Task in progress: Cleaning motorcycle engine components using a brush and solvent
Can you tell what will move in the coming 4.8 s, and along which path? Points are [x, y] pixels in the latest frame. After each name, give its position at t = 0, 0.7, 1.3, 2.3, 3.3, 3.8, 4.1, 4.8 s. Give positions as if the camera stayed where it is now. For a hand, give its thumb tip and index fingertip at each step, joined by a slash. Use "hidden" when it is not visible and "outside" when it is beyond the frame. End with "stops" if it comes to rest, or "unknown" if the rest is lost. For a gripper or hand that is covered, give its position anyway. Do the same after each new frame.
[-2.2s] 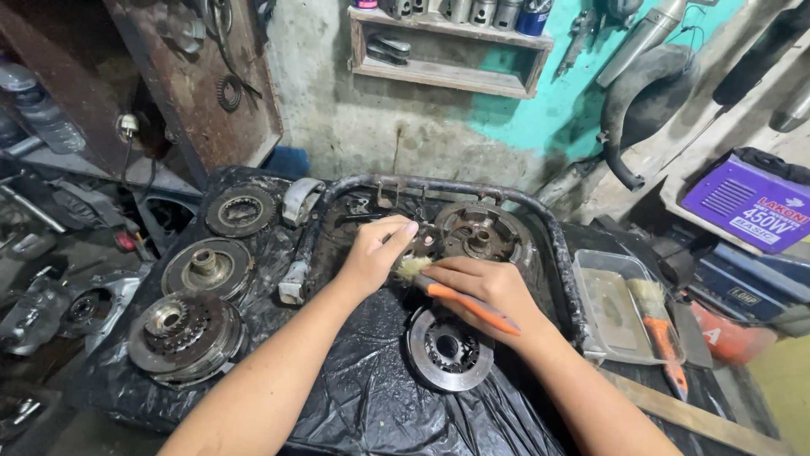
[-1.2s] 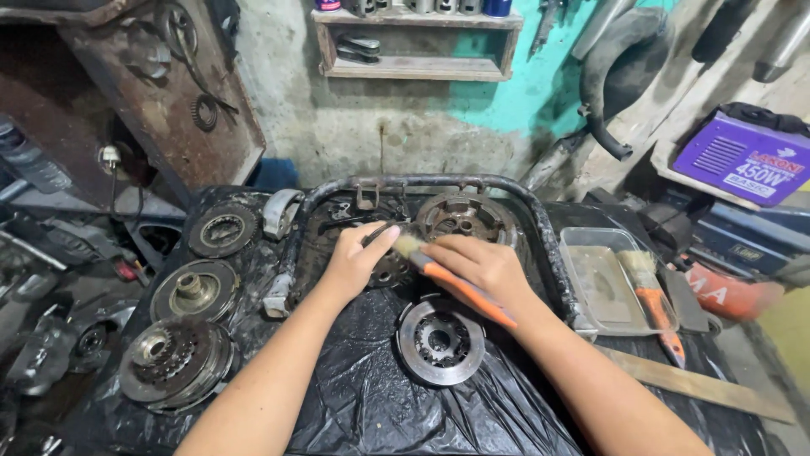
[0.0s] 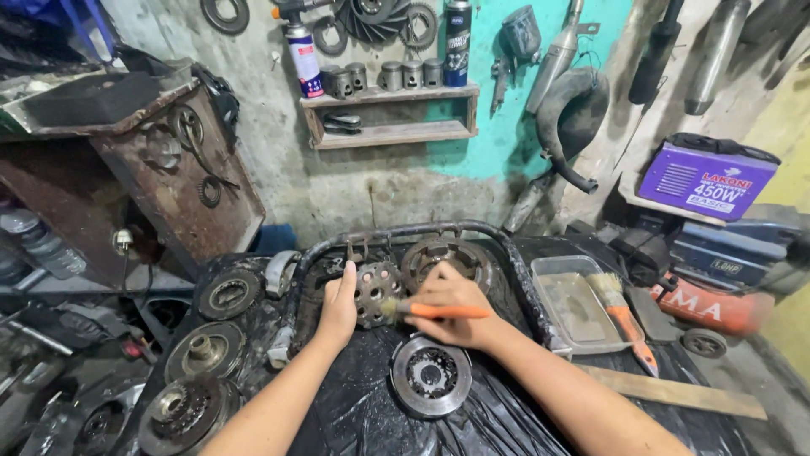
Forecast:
orange-handled brush: [433, 310] [432, 302] [421, 319] [432, 302] [429, 307] [422, 319] [428, 306] [417, 321]
left hand: [345, 271]/[367, 295] [355, 276]/[372, 301] [355, 276]/[370, 304] [368, 281]/[379, 296] [368, 282]/[381, 293] [367, 282]/[381, 293] [367, 282]/[382, 295] [372, 285]/[390, 294]
right hand: [406, 318]/[403, 310] [408, 297]/[404, 278] [400, 312]/[393, 301] [411, 295]/[404, 275] [408, 299]/[404, 281] [399, 317]/[393, 304] [410, 296]/[403, 281] [398, 322]/[396, 313]

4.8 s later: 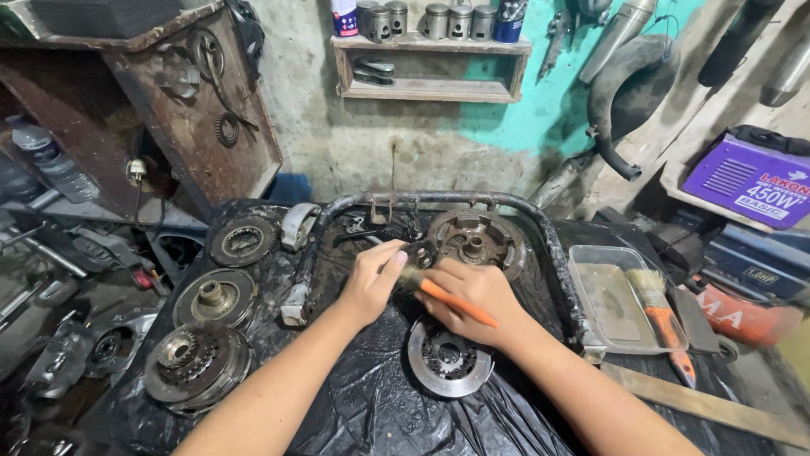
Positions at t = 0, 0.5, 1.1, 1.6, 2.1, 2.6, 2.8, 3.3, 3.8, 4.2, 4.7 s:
orange-handled brush: [444, 295] [455, 268] [466, 268] [451, 288] [457, 284] [451, 288] [435, 314] [444, 321] [449, 296] [456, 297] [454, 304]
left hand: [400, 251]/[416, 262] [400, 252]/[425, 250] [403, 250]/[417, 259] [396, 243]/[410, 257] [391, 248]/[404, 262] [382, 236]/[416, 255] [376, 237]/[415, 250] [388, 241]/[417, 256] [386, 247]/[406, 265] [407, 252]/[412, 262] [395, 242]/[400, 264]
right hand: [424, 294]/[422, 284] [425, 277]/[435, 277] [440, 275]/[442, 268] [436, 281]/[426, 264] [435, 272]/[431, 250] [427, 276]/[423, 257] [408, 304]/[404, 285] [417, 308]/[413, 287] [429, 283]/[421, 268] [433, 284]/[428, 269] [430, 296]/[421, 284]

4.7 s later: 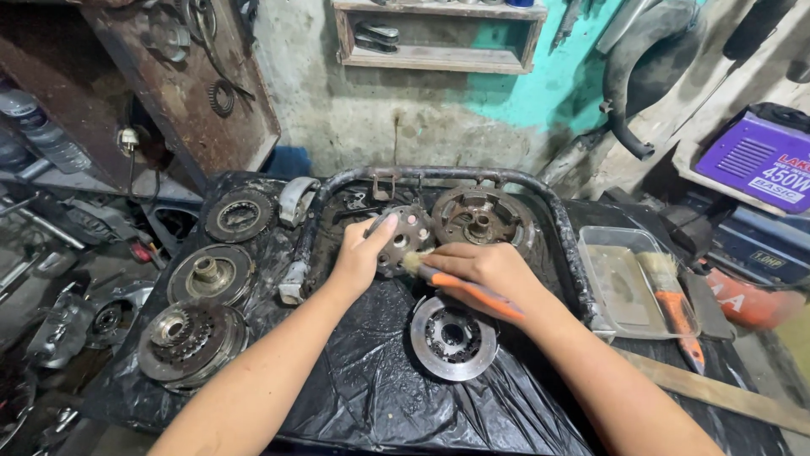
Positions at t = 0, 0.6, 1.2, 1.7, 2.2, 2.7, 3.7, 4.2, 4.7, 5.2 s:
orange-handled brush: [458, 285] [458, 267] [450, 262] [452, 264] [447, 289] [465, 260] [447, 240] [428, 257] [433, 253] [421, 271]
round metal plate with holes: [402, 241] [404, 251] [411, 243] [413, 242] [413, 240] [404, 246] [382, 230] [387, 228] [385, 236] [391, 234]
left hand: [397, 220]/[402, 243] [408, 217]/[417, 241] [411, 228]/[422, 242] [405, 228]/[411, 249] [395, 220]/[400, 250] [404, 226]/[408, 240] [365, 196]/[377, 204] [373, 201]/[386, 207] [349, 197]/[368, 216] [349, 206]/[405, 220]
right hand: [433, 276]/[424, 264] [435, 263]/[428, 243] [417, 268]/[432, 267] [420, 269]/[414, 251] [421, 273]/[415, 261] [430, 250]/[438, 246] [410, 248]/[413, 238] [391, 266]/[393, 264] [400, 247]/[405, 246] [383, 263]/[382, 253]

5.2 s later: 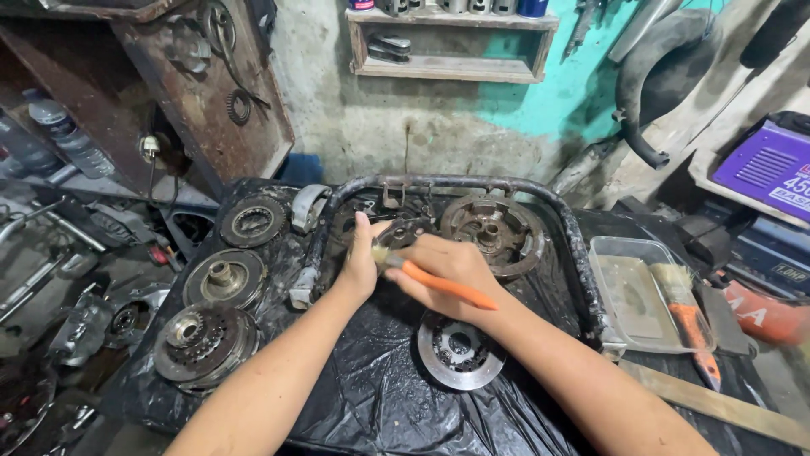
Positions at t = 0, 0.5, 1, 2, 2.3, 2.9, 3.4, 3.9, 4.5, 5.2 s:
orange-handled brush: [430, 280] [435, 284] [455, 276] [449, 286] [447, 281] [462, 255] [466, 239] [452, 267] [453, 282] [452, 291]
left hand: [361, 215]/[415, 229] [368, 217]/[416, 234] [378, 216]/[415, 209] [376, 217]/[414, 217] [378, 219]/[415, 219] [383, 225]/[423, 224] [388, 226]/[425, 222] [385, 222]/[418, 226] [378, 216]/[411, 218] [377, 219]/[411, 221]
right hand: [393, 271]/[392, 262] [404, 275]/[403, 269] [422, 265]/[434, 269] [420, 271]/[420, 252] [416, 271]/[424, 269] [426, 256]/[462, 262] [431, 253]/[445, 267] [418, 264]/[450, 272] [423, 273]/[447, 276] [421, 282]/[441, 278]

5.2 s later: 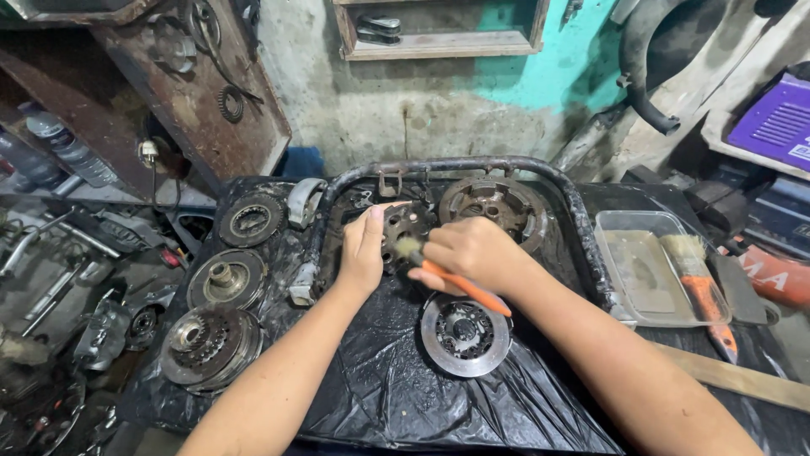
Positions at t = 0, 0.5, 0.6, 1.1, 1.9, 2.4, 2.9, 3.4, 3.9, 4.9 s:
orange-handled brush: [451, 277] [440, 281] [441, 281] [441, 263] [438, 256] [452, 244] [457, 245] [451, 263] [450, 263] [445, 287]
left hand: [371, 208]/[407, 208] [371, 209]/[407, 211] [372, 209]/[409, 212] [389, 211]/[398, 201] [357, 205]/[411, 203] [377, 204]/[398, 190] [376, 203]/[394, 189] [389, 212]/[397, 184] [381, 212]/[402, 191] [385, 218]/[414, 206]
right hand: [418, 271]/[440, 265] [405, 276]/[425, 265] [406, 277]/[429, 266] [412, 273]/[447, 263] [399, 260]/[404, 253] [423, 239]/[430, 237] [426, 235]/[436, 233] [417, 255]/[424, 243] [413, 261]/[415, 243] [410, 276]/[405, 255]

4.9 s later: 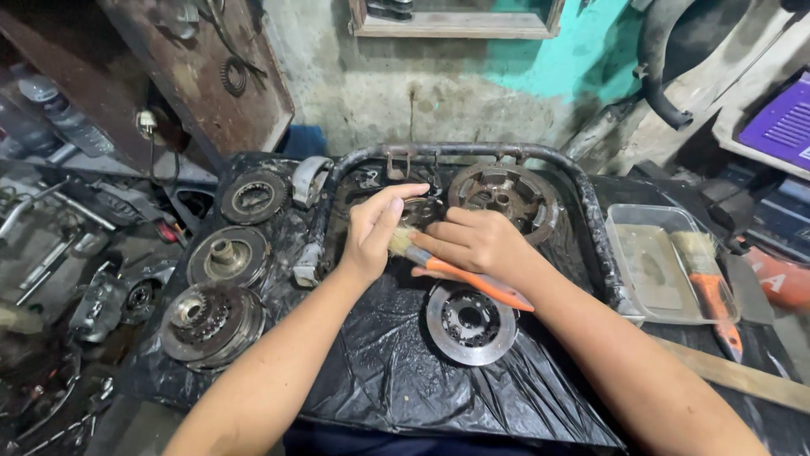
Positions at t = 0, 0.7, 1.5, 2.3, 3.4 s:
orange-handled brush: [456, 272] [480, 242] [458, 262] [474, 246] [480, 218]
left hand: [396, 199]/[426, 188] [395, 197]/[422, 185] [385, 195]/[427, 179] [408, 196]/[416, 174] [398, 199]/[409, 182]
right hand: [420, 260]/[415, 239] [447, 222]/[451, 205] [419, 246]/[427, 235] [438, 232]/[447, 226] [441, 207]/[452, 201]

